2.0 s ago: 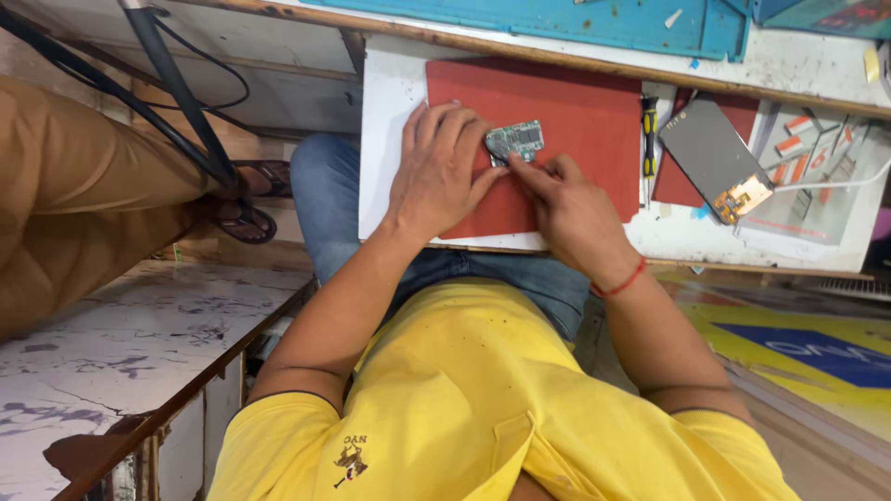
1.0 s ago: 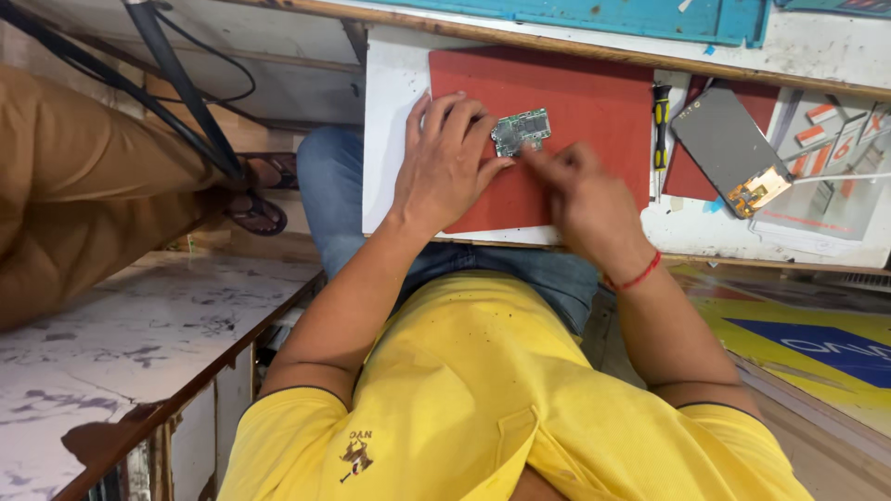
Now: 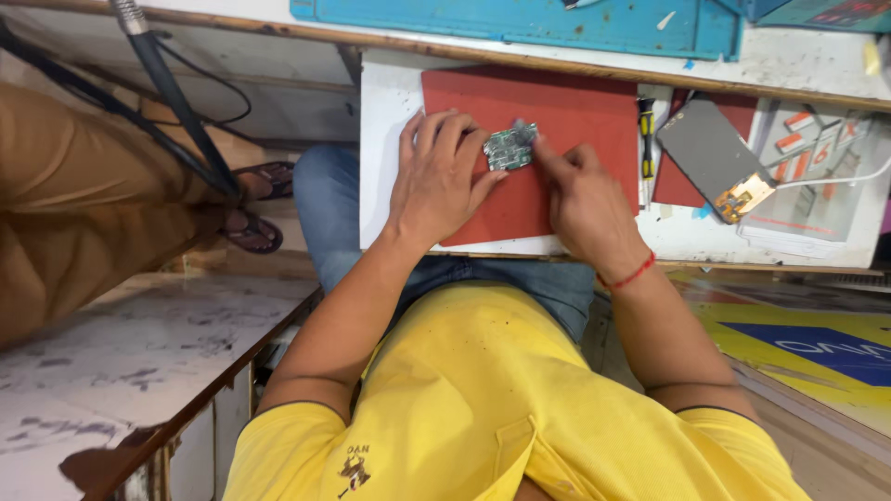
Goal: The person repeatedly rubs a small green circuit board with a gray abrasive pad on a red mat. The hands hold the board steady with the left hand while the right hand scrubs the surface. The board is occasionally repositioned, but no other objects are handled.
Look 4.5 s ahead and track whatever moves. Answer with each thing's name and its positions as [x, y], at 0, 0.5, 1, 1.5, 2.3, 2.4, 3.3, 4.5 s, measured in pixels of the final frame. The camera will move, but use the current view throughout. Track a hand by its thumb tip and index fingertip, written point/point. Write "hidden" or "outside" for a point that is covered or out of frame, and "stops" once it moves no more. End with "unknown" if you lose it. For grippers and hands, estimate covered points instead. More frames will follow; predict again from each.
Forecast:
gray abrasive scrubbing tool: [523, 132] [527, 127] [517, 142] [511, 154] [503, 148] [530, 125] [505, 151] [519, 132]
right hand: [557, 186]/[535, 145] [555, 175]/[539, 137] [566, 198]/[534, 154] [557, 202]/[525, 161] [539, 198]/[517, 155] [557, 185]/[537, 138] [536, 195]/[513, 155] [542, 185]/[526, 146]

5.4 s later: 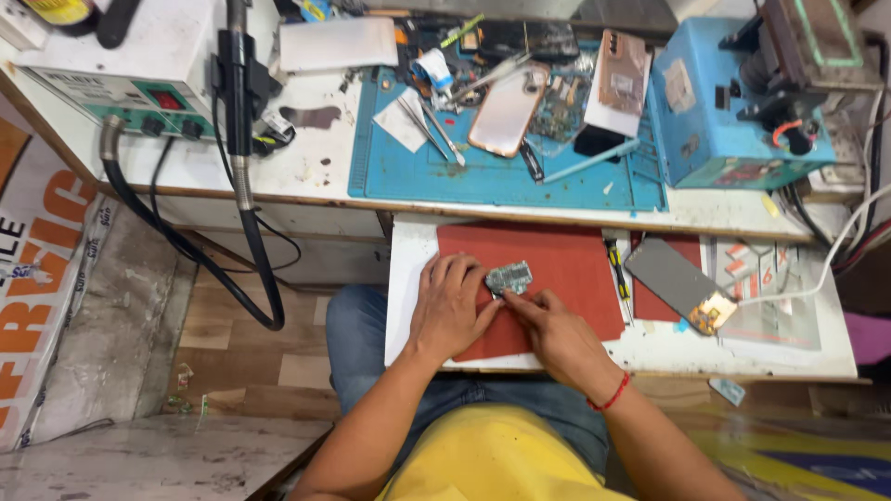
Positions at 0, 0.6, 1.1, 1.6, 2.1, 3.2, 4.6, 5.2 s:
gray abrasive scrubbing tool: [496, 284] [498, 285] [498, 279] [497, 287] [503, 281] [507, 274] [502, 276] [511, 265]

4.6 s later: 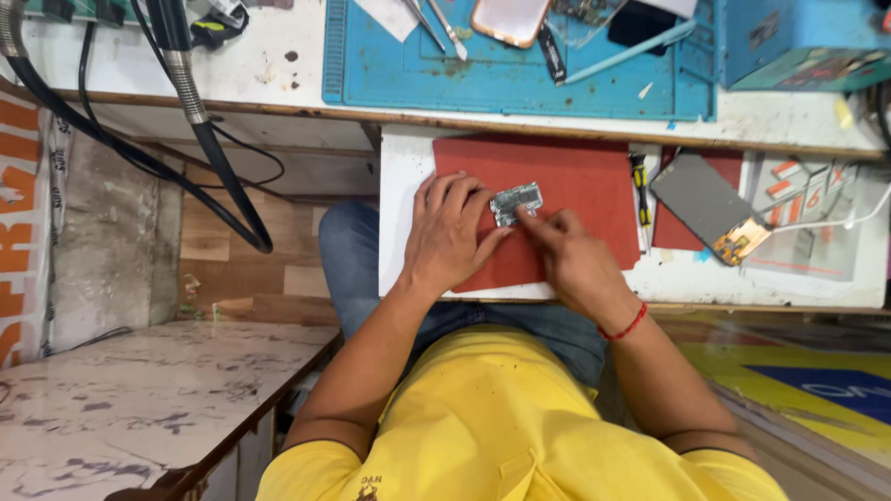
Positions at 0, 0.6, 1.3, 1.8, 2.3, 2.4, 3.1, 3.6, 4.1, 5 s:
gray abrasive scrubbing tool: [508, 205] [518, 191] [503, 201] [510, 196] [518, 192] [529, 183] [528, 178] [511, 174] [515, 179] [511, 192]
right hand: [553, 242]/[526, 207] [556, 241]/[527, 202] [546, 236]/[522, 203] [550, 234]/[524, 200] [557, 243]/[531, 203] [563, 241]/[541, 197] [552, 227]/[533, 192] [548, 223]/[522, 190] [547, 224]/[525, 190] [555, 238]/[522, 200]

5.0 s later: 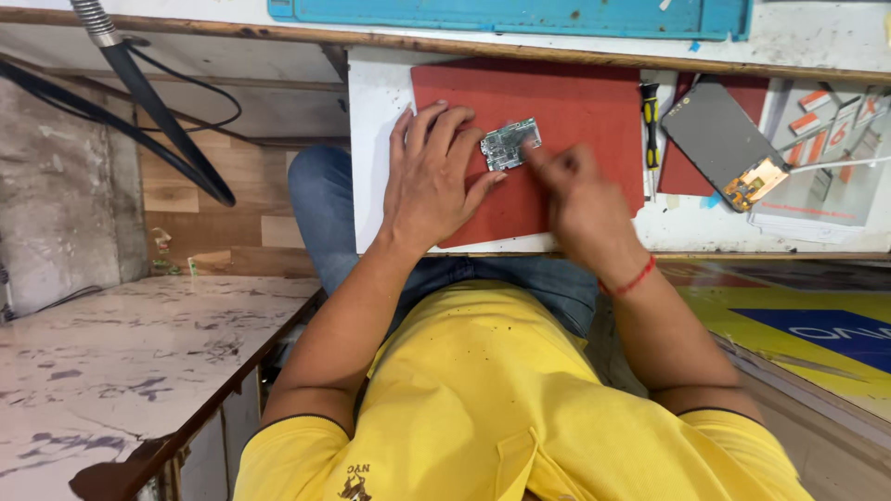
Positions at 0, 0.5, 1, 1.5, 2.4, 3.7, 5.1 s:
gray abrasive scrubbing tool: [511, 141] [508, 133] [521, 124] [516, 124] [488, 157] [500, 150] [484, 161]
right hand: [558, 193]/[523, 150] [546, 190]/[515, 147] [553, 196]/[523, 154] [545, 188]/[519, 151] [538, 193]/[512, 156] [543, 199]/[516, 156] [534, 200]/[503, 160]

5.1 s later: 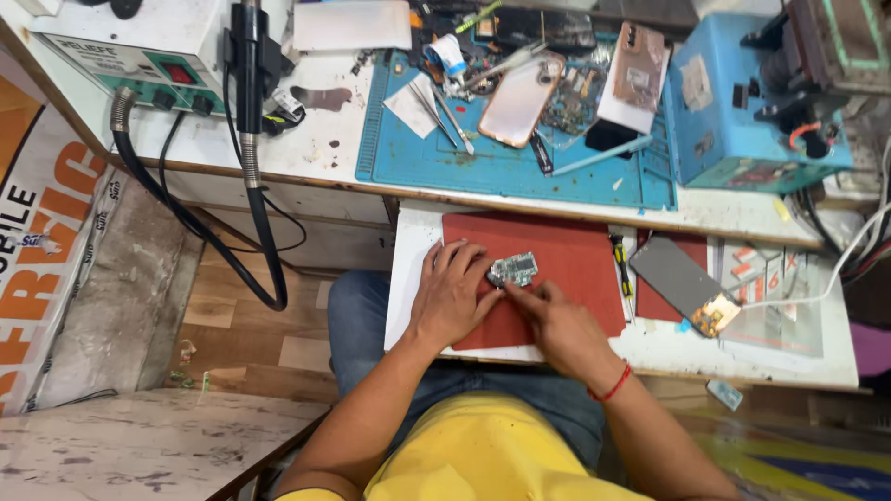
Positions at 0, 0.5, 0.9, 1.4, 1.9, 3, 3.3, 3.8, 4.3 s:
gray abrasive scrubbing tool: [496, 278] [497, 276] [512, 268] [503, 272] [504, 278] [514, 260] [525, 248] [518, 250] [516, 244]
right hand: [537, 311]/[511, 278] [536, 307]/[512, 277] [542, 299]/[522, 268] [539, 304]/[516, 269] [549, 310]/[523, 274] [546, 304]/[522, 269] [551, 301]/[527, 268] [546, 301]/[522, 266] [545, 293]/[522, 260]

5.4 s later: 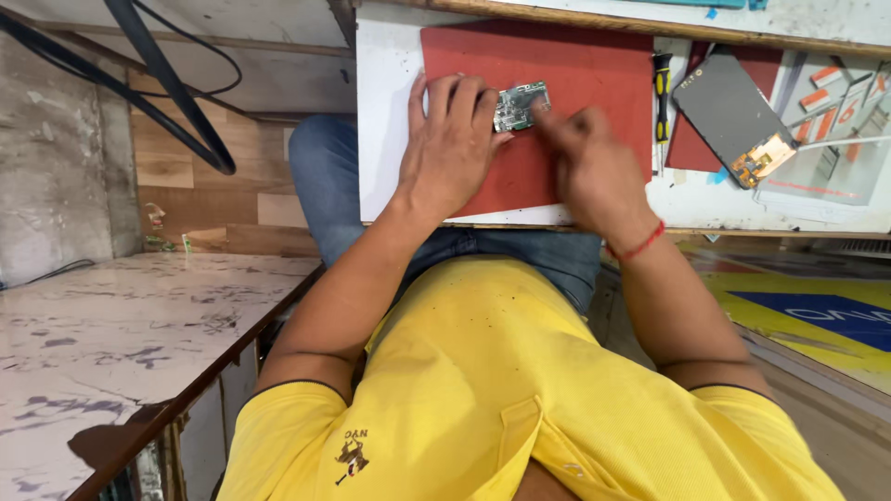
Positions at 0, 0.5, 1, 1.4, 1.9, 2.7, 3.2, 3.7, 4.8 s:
gray abrasive scrubbing tool: [521, 100] [536, 87] [546, 90] [542, 94] [546, 83] [528, 92] [524, 100] [514, 103] [513, 109]
right hand: [562, 157]/[531, 115] [577, 153]/[543, 110] [571, 148]/[552, 108] [568, 157]/[547, 117] [572, 157]/[547, 111] [554, 149]/[538, 110] [557, 154]/[536, 109] [554, 164]/[530, 121] [563, 149]/[532, 112]

